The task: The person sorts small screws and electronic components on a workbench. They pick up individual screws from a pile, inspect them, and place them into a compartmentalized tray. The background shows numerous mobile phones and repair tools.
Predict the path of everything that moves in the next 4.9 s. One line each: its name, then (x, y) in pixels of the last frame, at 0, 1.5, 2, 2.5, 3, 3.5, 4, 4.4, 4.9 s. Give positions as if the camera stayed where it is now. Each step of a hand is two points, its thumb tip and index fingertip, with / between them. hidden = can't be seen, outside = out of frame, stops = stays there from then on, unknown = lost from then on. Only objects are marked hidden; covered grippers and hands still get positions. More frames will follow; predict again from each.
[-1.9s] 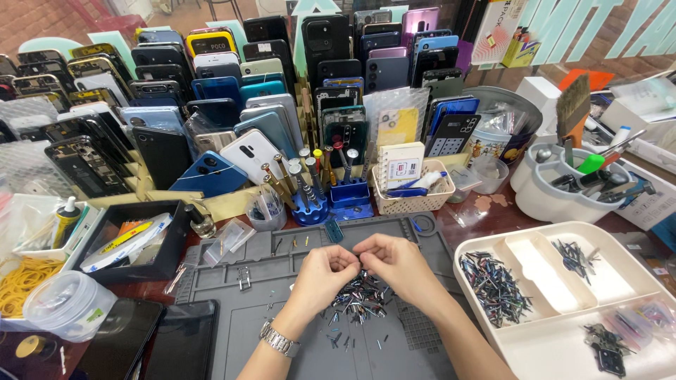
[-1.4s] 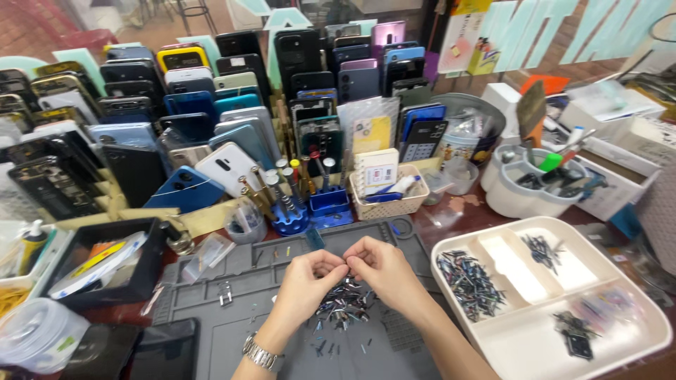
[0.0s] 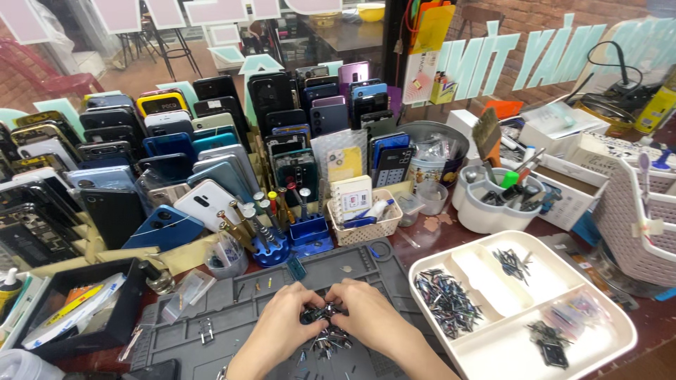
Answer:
small dark phone button: hidden (320, 294) (318, 297) (319, 292) (328, 283) (439, 285) hidden hidden hidden
left hand: (322, 327)/(319, 306) (312, 301)/(315, 299) (314, 300)/(317, 297) (311, 290)/(306, 280) (325, 283)/(322, 274) (426, 296)/(428, 290) (434, 303)/(432, 297) (320, 299)/(321, 296) (311, 328)/(305, 324)
right hand: (336, 321)/(332, 304) (329, 298)/(331, 297) (324, 301)/(322, 298) (327, 292)/(327, 293) (333, 282)/(332, 284) (446, 284)/(444, 281) (458, 294)/(458, 289) (349, 328)/(343, 314) (326, 320)/(330, 313)

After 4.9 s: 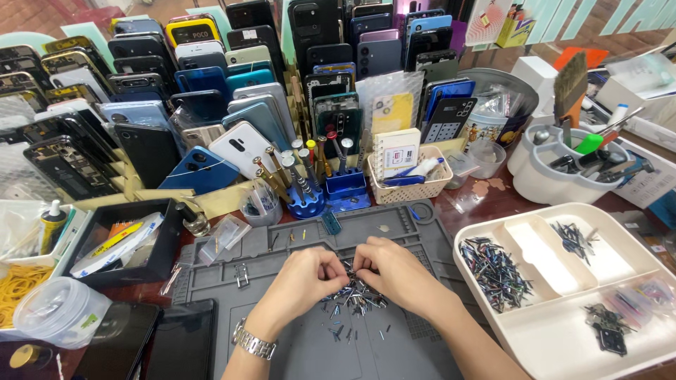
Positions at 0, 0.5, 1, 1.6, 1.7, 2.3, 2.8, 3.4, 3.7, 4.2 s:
small dark phone button: hidden (352, 266) (348, 268) (351, 248) (353, 248) (354, 249) (434, 245) hidden hidden hidden
left hand: (346, 283)/(340, 279) (347, 296)/(338, 292) (345, 270)/(349, 273) (341, 249)/(346, 251) (344, 249)/(350, 251) (351, 252)/(353, 253) (433, 250)/(426, 250) (478, 276)/(487, 272) (472, 264)/(479, 260) (474, 262)/(481, 255)
right hand: (362, 277)/(366, 271) (358, 270)/(363, 266) (353, 264)/(352, 265) (363, 245)/(356, 246) (361, 248)/(355, 248) (360, 246)/(353, 245) (443, 240)/(439, 242) (510, 265)/(497, 265) (505, 269)/(490, 265) (513, 267)/(501, 262)

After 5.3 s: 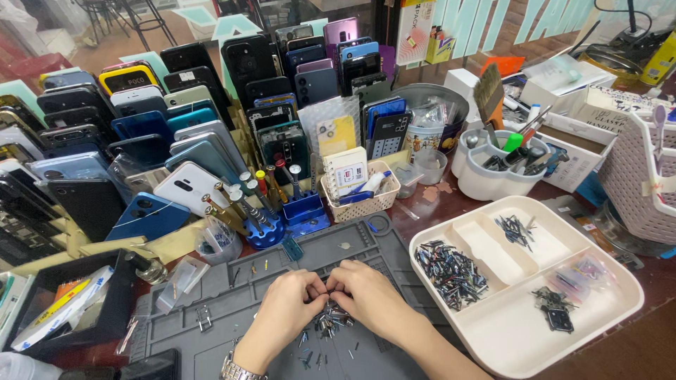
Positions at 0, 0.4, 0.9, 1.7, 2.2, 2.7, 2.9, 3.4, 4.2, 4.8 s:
small dark phone button: hidden (329, 281) (325, 272) (327, 273) (326, 270) (341, 268) (384, 255) (459, 255) hidden hidden
left hand: (325, 299)/(318, 295) (326, 285)/(322, 287) (316, 275)/(323, 271) (325, 281)/(327, 277) (325, 277)/(317, 264) (335, 268)/(330, 258) (377, 258)/(375, 248) (456, 255)/(452, 248) (319, 274)/(322, 274) (322, 298)/(318, 300)
right hand: (333, 298)/(335, 291) (335, 290)/(339, 282) (333, 277)/(331, 277) (332, 277)/(326, 271) (332, 271)/(330, 270) (345, 267)/(343, 264) (389, 257)/(389, 255) (466, 264)/(469, 260) (349, 308)/(348, 302) (342, 304)/(347, 298)

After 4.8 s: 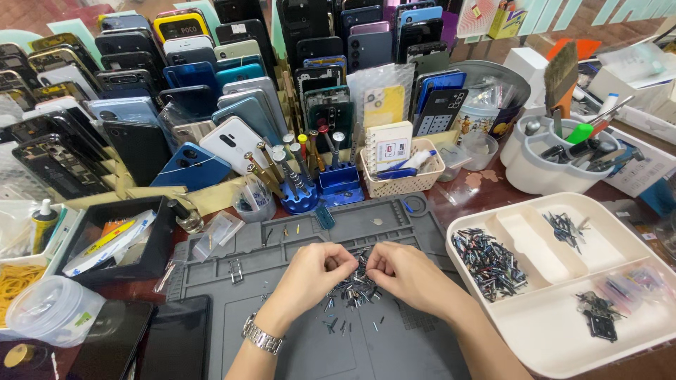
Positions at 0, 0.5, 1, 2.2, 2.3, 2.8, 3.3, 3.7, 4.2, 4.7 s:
thin silver phone button: hidden (361, 280) (370, 259) (602, 296) (597, 289) (476, 249) hidden hidden hidden hidden
small metallic pin-shaped part: (375, 326) (375, 326) (375, 326) (375, 326) (375, 326) (375, 326) (375, 326) (368, 325) (365, 320) (363, 266)
left hand: (353, 267)/(348, 269) (351, 284)/(347, 279) (361, 261)/(359, 262) (590, 298)/(587, 292) (587, 295)/(574, 290) (467, 256)/(464, 251) (348, 247)/(348, 245) (344, 249)/(344, 247) (344, 248)/(344, 249) (356, 310)/(356, 291)
right hand: (373, 276)/(378, 270) (370, 282)/(371, 278) (376, 264)/(378, 257) (614, 307)/(612, 295) (609, 296)/(606, 284) (487, 260)/(484, 246) (387, 326)/(383, 310) (375, 327)/(380, 320) (368, 316)/(378, 311) (367, 268)/(373, 266)

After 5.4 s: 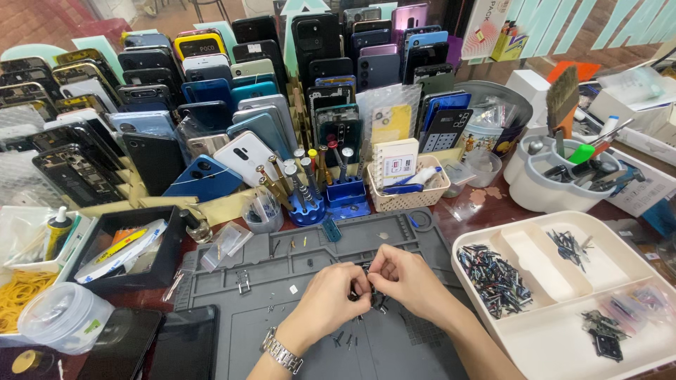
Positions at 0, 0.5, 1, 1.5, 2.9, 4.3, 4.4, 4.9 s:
small metallic pin-shaped part: (368, 273) (367, 256) (364, 257) (434, 251) hidden hidden hidden hidden
small dark phone button: hidden hidden hidden hidden (373, 271) (367, 251) (367, 251) (401, 249)
left hand: (367, 299)/(359, 295) (361, 263)/(365, 262) (357, 259)/(366, 257) (428, 258)/(429, 249) (364, 271)/(366, 268) (357, 249)/(364, 252) (358, 247)/(364, 250) (390, 247)/(394, 250)
right hand: (372, 279)/(377, 278) (372, 261)/(367, 258) (369, 260)/(368, 256) (438, 253)/(439, 252) (382, 278)/(384, 272) (374, 251)/(370, 251) (374, 250)/(371, 252) (411, 249)/(410, 250)

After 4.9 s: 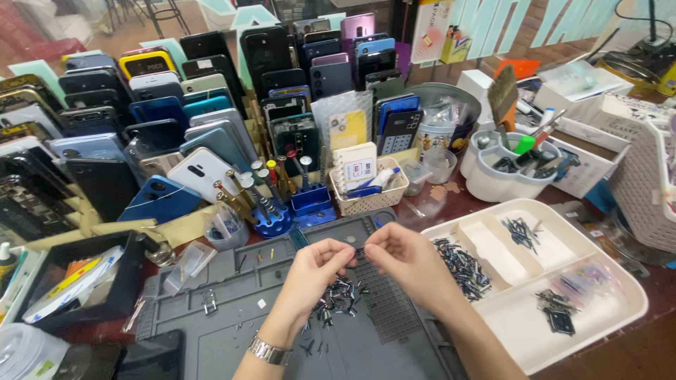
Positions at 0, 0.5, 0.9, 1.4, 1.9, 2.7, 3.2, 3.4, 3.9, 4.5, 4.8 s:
tiny dark phone component: hidden hidden hidden (341, 265) (348, 248) (333, 269) (355, 244) (353, 254) (365, 275) (374, 256) (371, 255)
left hand: (350, 251)/(355, 253) (448, 241)/(445, 237) (433, 237)/(436, 227) (337, 290)/(335, 281) (342, 302)/(347, 284) (332, 269)/(332, 271) (369, 315)/(367, 306) (371, 312)/(368, 304) (356, 283)/(351, 283) (360, 290)/(353, 277) (362, 295)/(356, 287)
right hand: (369, 251)/(369, 251) (457, 234)/(461, 233) (453, 225)/(455, 223) (348, 264)/(345, 261) (355, 247)/(352, 247) (337, 274)/(340, 269) (359, 244)/(354, 243) (359, 253)/(357, 252) (368, 275)/(365, 277) (377, 256)/(372, 258) (377, 256)/(371, 257)

